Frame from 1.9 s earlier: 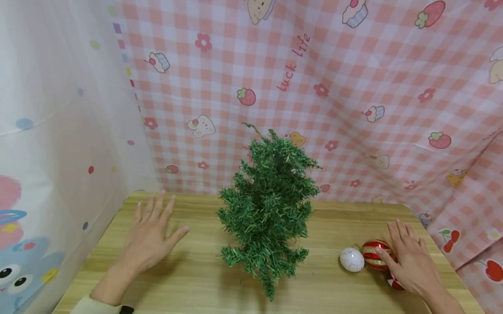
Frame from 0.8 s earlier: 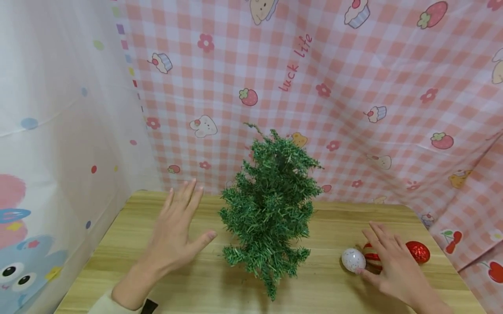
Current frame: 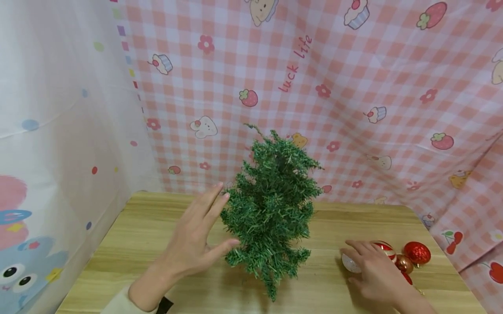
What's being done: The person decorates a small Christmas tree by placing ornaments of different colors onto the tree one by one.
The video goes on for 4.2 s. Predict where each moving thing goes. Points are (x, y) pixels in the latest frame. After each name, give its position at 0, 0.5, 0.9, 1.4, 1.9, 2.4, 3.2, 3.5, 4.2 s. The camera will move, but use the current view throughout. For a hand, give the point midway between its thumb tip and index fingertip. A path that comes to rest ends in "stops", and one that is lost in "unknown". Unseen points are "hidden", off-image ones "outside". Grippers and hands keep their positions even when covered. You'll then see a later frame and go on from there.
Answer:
white speckled ball ornament: (352, 261) (352, 261) (354, 258) (361, 248) (363, 244) (367, 241) (367, 243) (364, 247) (354, 255)
left hand: (234, 214) (235, 213) (241, 213) (242, 211) (241, 211) (242, 210) (242, 213) (259, 227) (297, 245)
right hand: (339, 259) (343, 258) (343, 253) (350, 245) (353, 240) (361, 240) (363, 239) (357, 242) (350, 250)

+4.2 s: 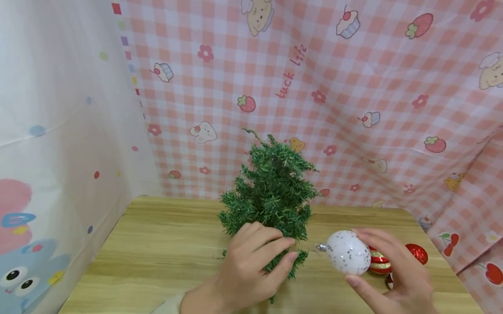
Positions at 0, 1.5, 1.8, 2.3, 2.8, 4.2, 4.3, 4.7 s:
white speckled ball ornament: (348, 253) (337, 258) (340, 252) (344, 245) (345, 234) (321, 239) (320, 239) (311, 246)
left hand: (294, 245) (301, 245) (296, 242) (292, 236) (292, 226) (284, 224) (284, 224) (279, 223)
right hand: (345, 250) (336, 253) (339, 248) (342, 241) (340, 230) (318, 233) (317, 234) (309, 240)

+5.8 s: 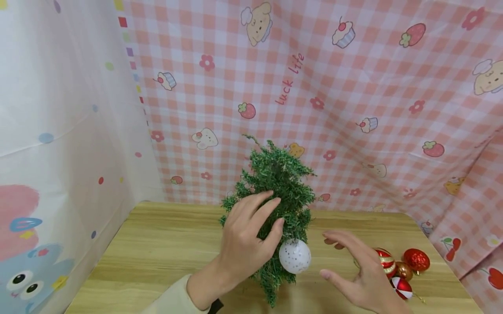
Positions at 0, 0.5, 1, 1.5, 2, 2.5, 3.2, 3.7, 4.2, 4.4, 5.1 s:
red and gold striped ball ornament: (381, 263) (381, 263) (381, 263) (381, 263) (381, 263) (378, 264) (377, 264) (377, 264) (379, 263) (383, 259) (386, 253)
left hand: (280, 206) (278, 211) (272, 213) (265, 212) (260, 211) (254, 209) (277, 171) (293, 167) (289, 174) (288, 175) (282, 177)
right hand: (318, 247) (340, 243) (355, 243) (365, 242) (365, 243) (365, 255) (365, 259) (365, 258) (367, 257) (370, 254) (375, 248)

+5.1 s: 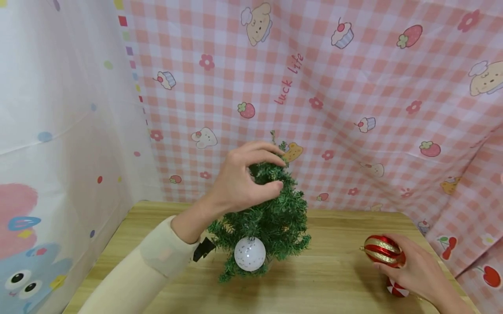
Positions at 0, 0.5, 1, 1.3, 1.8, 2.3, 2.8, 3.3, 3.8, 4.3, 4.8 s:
red and gold striped ball ornament: (383, 250) (380, 247) (376, 242) (372, 238) (370, 236) (365, 233) (361, 232) (359, 231) (353, 231) (346, 234) (342, 237)
left hand: (281, 176) (277, 178) (273, 177) (270, 175) (268, 173) (268, 172) (273, 172) (268, 193) (273, 214) (289, 245) (299, 249)
right hand: (372, 246) (370, 244) (368, 239) (365, 235) (365, 233) (364, 232) (358, 229) (357, 228) (351, 229) (346, 233) (341, 234)

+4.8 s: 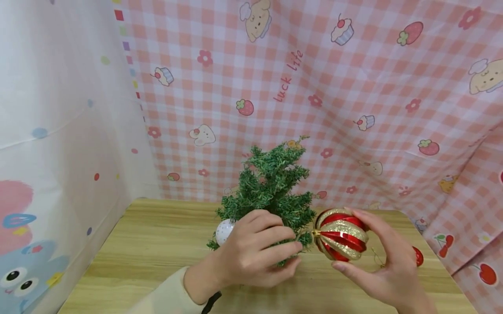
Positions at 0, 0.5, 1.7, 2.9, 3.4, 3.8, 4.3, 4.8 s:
red and gold striped ball ornament: (341, 235) (338, 236) (333, 230) (323, 238) (318, 249) (318, 251) (320, 254) (321, 255)
left hand: (297, 248) (295, 241) (286, 220) (284, 217) (283, 219) (280, 220) (282, 222) (280, 206)
right hand: (340, 233) (336, 233) (329, 226) (315, 234) (310, 242) (310, 243) (313, 247) (323, 253)

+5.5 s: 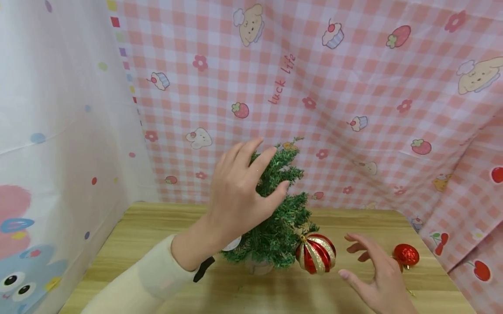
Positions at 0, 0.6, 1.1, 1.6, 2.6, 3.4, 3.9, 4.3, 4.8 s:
shiny red textured ornament: (406, 255) (406, 255) (406, 255) (406, 255) (407, 254) (416, 256) (422, 246) (419, 243) (416, 240)
left hand: (279, 166) (277, 167) (272, 167) (270, 167) (267, 166) (264, 166) (263, 165) (264, 162) (274, 160)
right hand: (335, 248) (358, 240) (382, 233) (394, 232) (401, 255) (404, 253) (410, 242) (406, 239) (405, 237)

